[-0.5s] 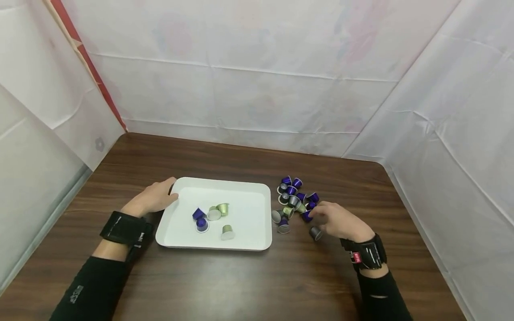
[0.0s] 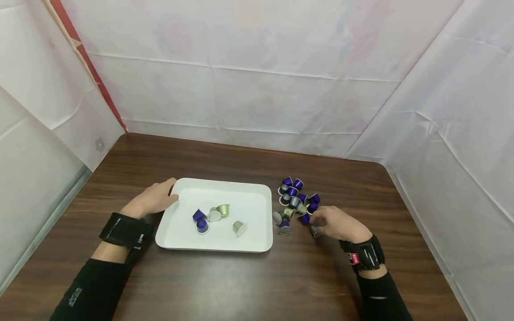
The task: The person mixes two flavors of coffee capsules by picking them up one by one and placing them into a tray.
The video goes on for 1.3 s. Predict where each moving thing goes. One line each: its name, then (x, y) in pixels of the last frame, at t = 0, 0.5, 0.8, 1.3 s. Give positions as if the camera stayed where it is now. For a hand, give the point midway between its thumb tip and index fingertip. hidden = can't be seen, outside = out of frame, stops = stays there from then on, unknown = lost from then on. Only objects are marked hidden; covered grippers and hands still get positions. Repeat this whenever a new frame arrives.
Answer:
gray coffee capsule: (316, 232) (314, 230) (311, 230) (303, 214)
right hand: (306, 229) (302, 233) (301, 232) (294, 215)

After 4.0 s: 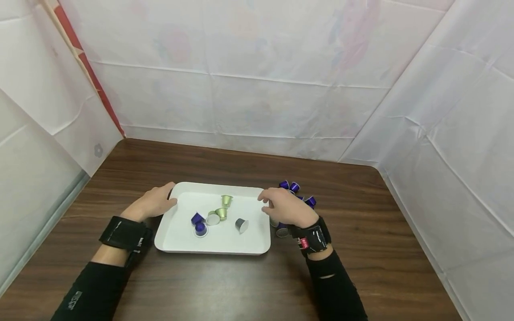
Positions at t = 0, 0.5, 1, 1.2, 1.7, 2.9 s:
gray coffee capsule: hidden (275, 221) (273, 216) (273, 216) (276, 211) (247, 223)

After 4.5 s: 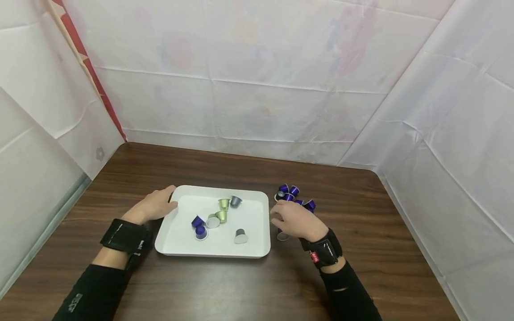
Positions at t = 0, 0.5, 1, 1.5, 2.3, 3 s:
purple coffee capsule: (282, 236) (282, 236) (279, 229) (279, 228) (282, 222) (258, 218)

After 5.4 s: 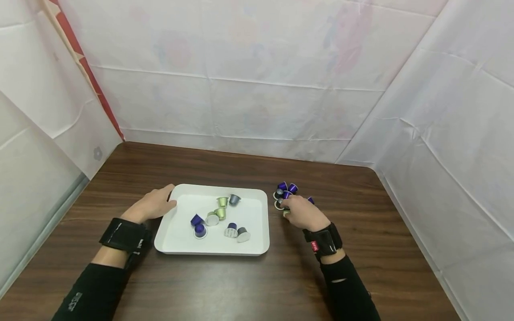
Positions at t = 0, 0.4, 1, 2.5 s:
light green coffee capsule: (286, 213) (286, 215) (280, 218) (258, 218)
right hand: (276, 212) (277, 217) (269, 223) (247, 223)

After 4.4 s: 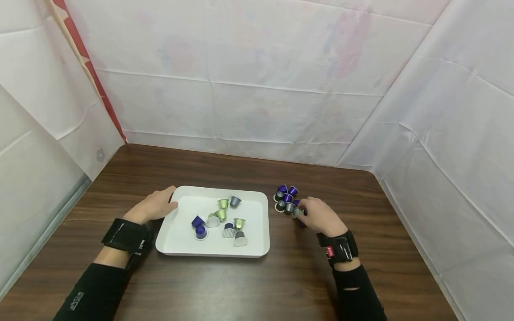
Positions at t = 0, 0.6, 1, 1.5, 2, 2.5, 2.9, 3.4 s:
purple coffee capsule: hidden (301, 221) (302, 222) (301, 225) (296, 221) (284, 217) (270, 216) (250, 220)
right hand: (290, 213) (296, 220) (295, 226) (294, 230) (286, 226) (272, 220) (259, 220) (240, 227)

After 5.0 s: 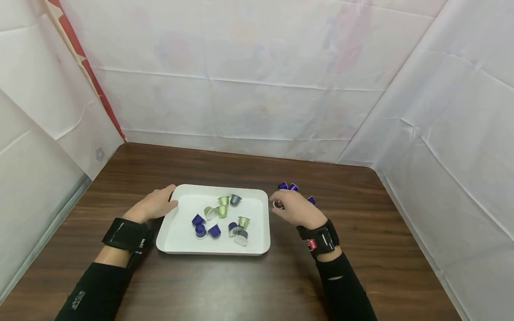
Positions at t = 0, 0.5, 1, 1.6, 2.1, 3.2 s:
light green coffee capsule: hidden (292, 211) (290, 213) (288, 214) (285, 215) (238, 217)
right hand: (265, 206) (286, 210) (285, 215) (280, 215) (276, 214) (230, 217)

